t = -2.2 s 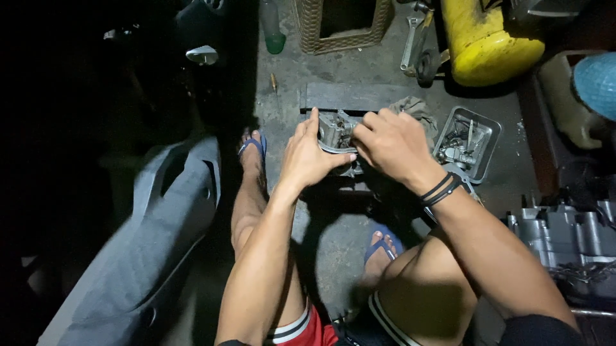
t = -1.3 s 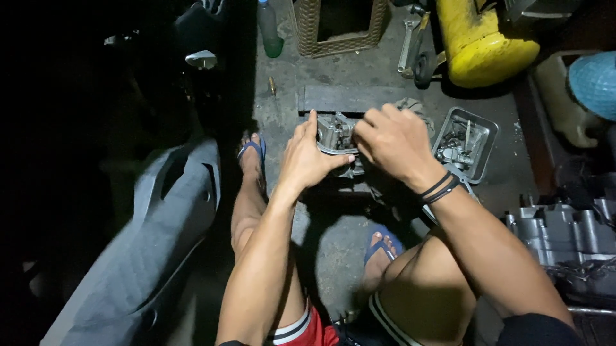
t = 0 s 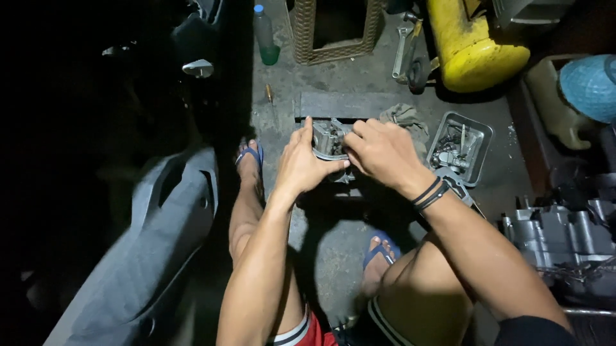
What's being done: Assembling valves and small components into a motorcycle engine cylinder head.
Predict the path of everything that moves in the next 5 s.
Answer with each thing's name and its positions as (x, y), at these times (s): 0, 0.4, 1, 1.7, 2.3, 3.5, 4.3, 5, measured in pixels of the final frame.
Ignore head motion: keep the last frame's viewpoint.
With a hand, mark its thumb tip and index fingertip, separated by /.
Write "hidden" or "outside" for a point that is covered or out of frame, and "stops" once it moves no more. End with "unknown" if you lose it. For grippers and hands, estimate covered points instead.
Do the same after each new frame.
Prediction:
small bent metal wrench: hidden hidden hidden hidden hidden hidden (377, 134) (352, 147)
right hand: (349, 149)/(358, 145) (346, 147)/(357, 141) (344, 144)/(355, 141) (352, 140)/(364, 136) (356, 142)/(364, 135) (353, 144)/(363, 141) (392, 138)/(386, 125) (361, 153)/(365, 151)

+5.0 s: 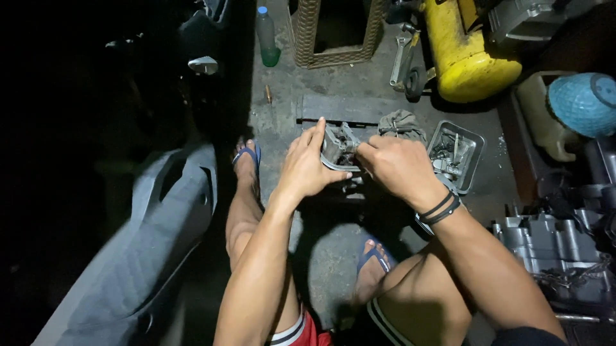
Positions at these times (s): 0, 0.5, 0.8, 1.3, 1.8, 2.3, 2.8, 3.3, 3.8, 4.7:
small bent metal wrench: (356, 149) (357, 152) (364, 153) (364, 161) (361, 167) (362, 166) (369, 164) (361, 162) (362, 168) (359, 164)
right hand: (365, 155)/(368, 154) (364, 156)/(370, 154) (378, 157)/(372, 152) (377, 165)/(370, 160) (385, 170)/(376, 165) (374, 167)/(375, 172) (376, 174)/(379, 158) (371, 165)/(381, 171) (373, 173)/(378, 173) (367, 173)/(376, 169)

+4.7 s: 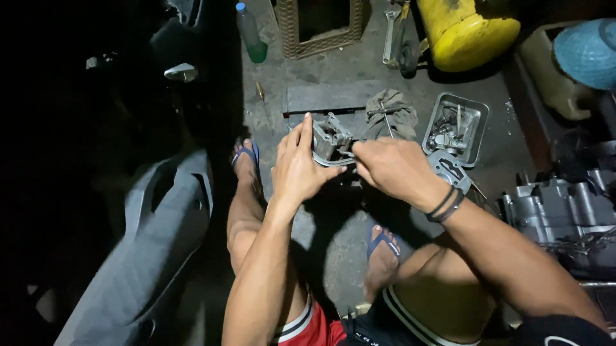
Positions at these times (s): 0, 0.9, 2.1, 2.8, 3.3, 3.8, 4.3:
right hand: (358, 163)/(368, 157) (354, 152)/(367, 150) (346, 153)/(358, 152) (356, 144)/(364, 147) (346, 155)/(355, 151) (352, 148)/(359, 147) (353, 151)/(360, 148)

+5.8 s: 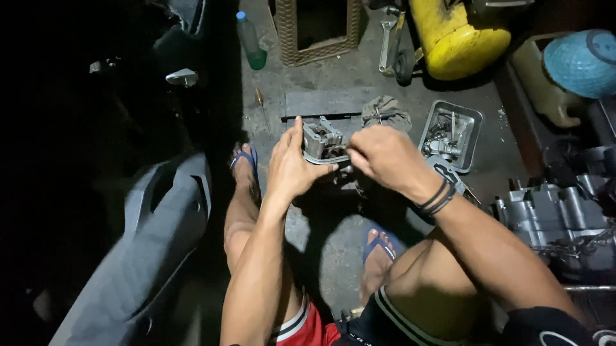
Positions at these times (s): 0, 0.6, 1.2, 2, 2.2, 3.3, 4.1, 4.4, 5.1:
right hand: (351, 151)/(356, 148) (347, 155)/(352, 149) (348, 158)/(348, 152) (352, 149)/(356, 145) (351, 153)/(354, 149) (356, 140)/(365, 140) (357, 144)/(361, 141) (358, 140)/(360, 135) (357, 144)/(362, 142)

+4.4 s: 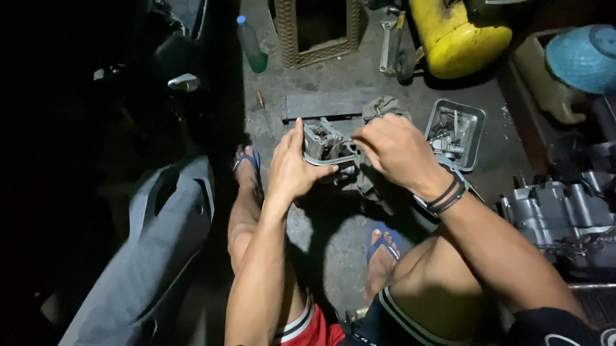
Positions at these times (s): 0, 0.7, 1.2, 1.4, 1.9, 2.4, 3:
small bent metal wrench: (350, 143) (350, 146) (348, 148) (348, 147) (350, 144) (344, 145) (339, 154)
right hand: (357, 140)/(358, 136) (356, 145)/(362, 143) (355, 149)/(360, 145) (356, 148)/(360, 143) (358, 145)/(361, 140) (353, 147)/(356, 148) (352, 162)/(350, 156)

